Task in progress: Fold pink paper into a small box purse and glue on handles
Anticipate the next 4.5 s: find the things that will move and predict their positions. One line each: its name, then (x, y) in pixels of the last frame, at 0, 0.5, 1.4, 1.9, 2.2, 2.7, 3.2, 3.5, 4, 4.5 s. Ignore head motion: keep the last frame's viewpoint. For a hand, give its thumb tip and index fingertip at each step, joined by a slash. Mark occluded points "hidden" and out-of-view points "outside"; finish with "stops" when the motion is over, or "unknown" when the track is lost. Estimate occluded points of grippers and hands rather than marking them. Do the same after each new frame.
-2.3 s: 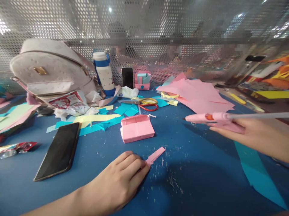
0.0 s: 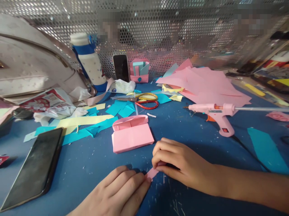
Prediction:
pink paper strip: (153, 173) (155, 172) (150, 177) (148, 178) (150, 175) (151, 174) (150, 175) (148, 178) (149, 179) (151, 176)
small white stick: (152, 115) (150, 115) (156, 170) hidden hidden hidden hidden hidden hidden hidden
left hand: (140, 189)/(152, 178) (136, 204)/(152, 185) (135, 202)/(151, 184) (136, 201)/(151, 181) (138, 201)/(152, 181) (137, 202)/(150, 182) (138, 199)/(151, 182) (138, 198)/(151, 181) (138, 202)/(150, 184) (136, 202)/(151, 186)
right hand: (157, 168)/(158, 171) (155, 117)/(151, 115) (155, 176)/(155, 178) (157, 171)/(158, 180) (161, 167)/(164, 178) (161, 166)/(164, 176) (156, 172)/(159, 179) (152, 178)/(154, 184) (153, 176)/(155, 182) (159, 168)/(163, 178)

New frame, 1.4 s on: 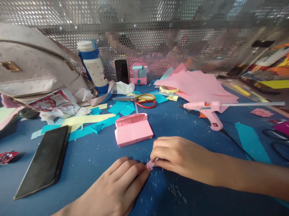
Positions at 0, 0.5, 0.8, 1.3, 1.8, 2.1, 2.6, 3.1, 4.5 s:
left hand: (138, 185)/(152, 170) (139, 184)/(152, 168) (140, 183)/(152, 168) (140, 185)/(151, 169) (141, 183)/(152, 168) (141, 182)/(151, 168) (141, 184)/(151, 170) (140, 184)/(151, 172) (143, 177)/(142, 174)
right hand: (155, 163)/(155, 165) (157, 159)/(158, 167) (159, 156)/(162, 165) (160, 155)/(163, 163) (156, 160)/(158, 166) (152, 164)/(154, 170) (153, 162)/(155, 169) (158, 156)/(162, 165) (163, 162)/(161, 157)

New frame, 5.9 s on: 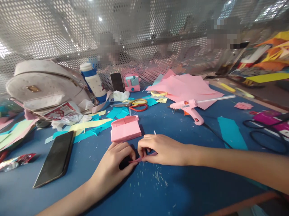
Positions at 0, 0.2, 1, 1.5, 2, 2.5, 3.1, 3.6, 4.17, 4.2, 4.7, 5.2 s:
pink paper strip: (140, 159) (141, 157) (134, 145) (135, 148) (136, 148) (141, 144) (136, 138) (137, 136) (139, 144) stops
left hand: (135, 159)/(134, 162) (136, 156)/(134, 161) (126, 143)/(130, 147) (133, 146)/(135, 149) (133, 146)/(135, 149) (130, 142)/(134, 149) (124, 135)/(124, 141) (128, 141)/(126, 137) (134, 147)/(134, 142) (134, 147)/(135, 142) (132, 143)/(134, 139) (130, 145)/(134, 139)
right hand: (143, 161)/(144, 158) (142, 157)/(142, 155) (141, 154)/(138, 152) (140, 157)/(139, 153) (140, 153)/(142, 156) (142, 143)/(144, 146) (144, 137)/(146, 142) (146, 137)/(154, 141) (146, 145)/(153, 147) stops

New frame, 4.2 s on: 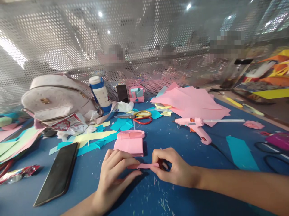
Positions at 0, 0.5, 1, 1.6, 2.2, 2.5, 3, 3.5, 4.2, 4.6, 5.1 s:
left hand: (139, 169)/(139, 165) (136, 164)/(139, 161) (134, 167)/(138, 161) (137, 170)/(139, 164) (137, 168)/(134, 170) (136, 167)/(133, 169) (136, 167)/(132, 169) (136, 166)/(132, 167) stops
right hand: (151, 168)/(158, 170) (150, 168)/(157, 170) (151, 168)/(159, 170) (150, 170)/(158, 172) (152, 175)/(159, 175) stops

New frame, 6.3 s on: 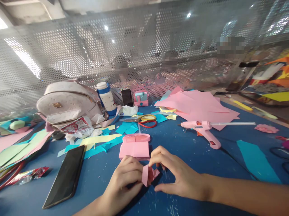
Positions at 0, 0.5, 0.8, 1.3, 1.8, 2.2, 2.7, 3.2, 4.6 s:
pink paper strip: (148, 175) (145, 181) (147, 182) (149, 175) (147, 163) (145, 160) (145, 160) (145, 166) (146, 174)
left hand: (145, 178)/(150, 184) (149, 181)/(146, 184) (151, 182)/(150, 181) (143, 176)/(139, 186) (138, 165)/(137, 173) (136, 163)/(137, 165) (136, 160)/(136, 158) (141, 171)/(142, 165) (143, 176)/(140, 175)
right hand: (156, 190)/(150, 168) (155, 185)/(151, 172) (156, 182)/(155, 178) (156, 168)/(161, 173) (156, 157)/(160, 163) (155, 156)/(154, 160) (156, 155)/(152, 153) (157, 158)/(155, 159) (156, 169)/(155, 171)

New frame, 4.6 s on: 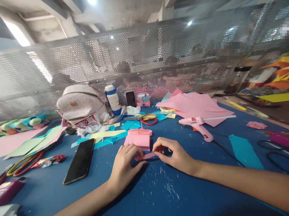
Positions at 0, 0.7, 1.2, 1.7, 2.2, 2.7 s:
pink hot glue gun: (196, 123) (196, 123) (196, 123) (198, 121) (171, 135) (172, 144)
pink paper strip: (147, 156) (149, 164) (150, 164) (146, 161) (145, 163) (147, 165)
left hand: (145, 159)/(142, 158) (146, 165)/(150, 166) (145, 164)/(151, 165) (139, 161)/(145, 163) (135, 160)/(143, 162) (139, 164)/(148, 165)
right hand: (155, 152)/(154, 153) (168, 159)/(165, 160) (218, 138)/(215, 127) (198, 125)/(196, 126) (169, 142)/(179, 156) (170, 149)/(172, 160)

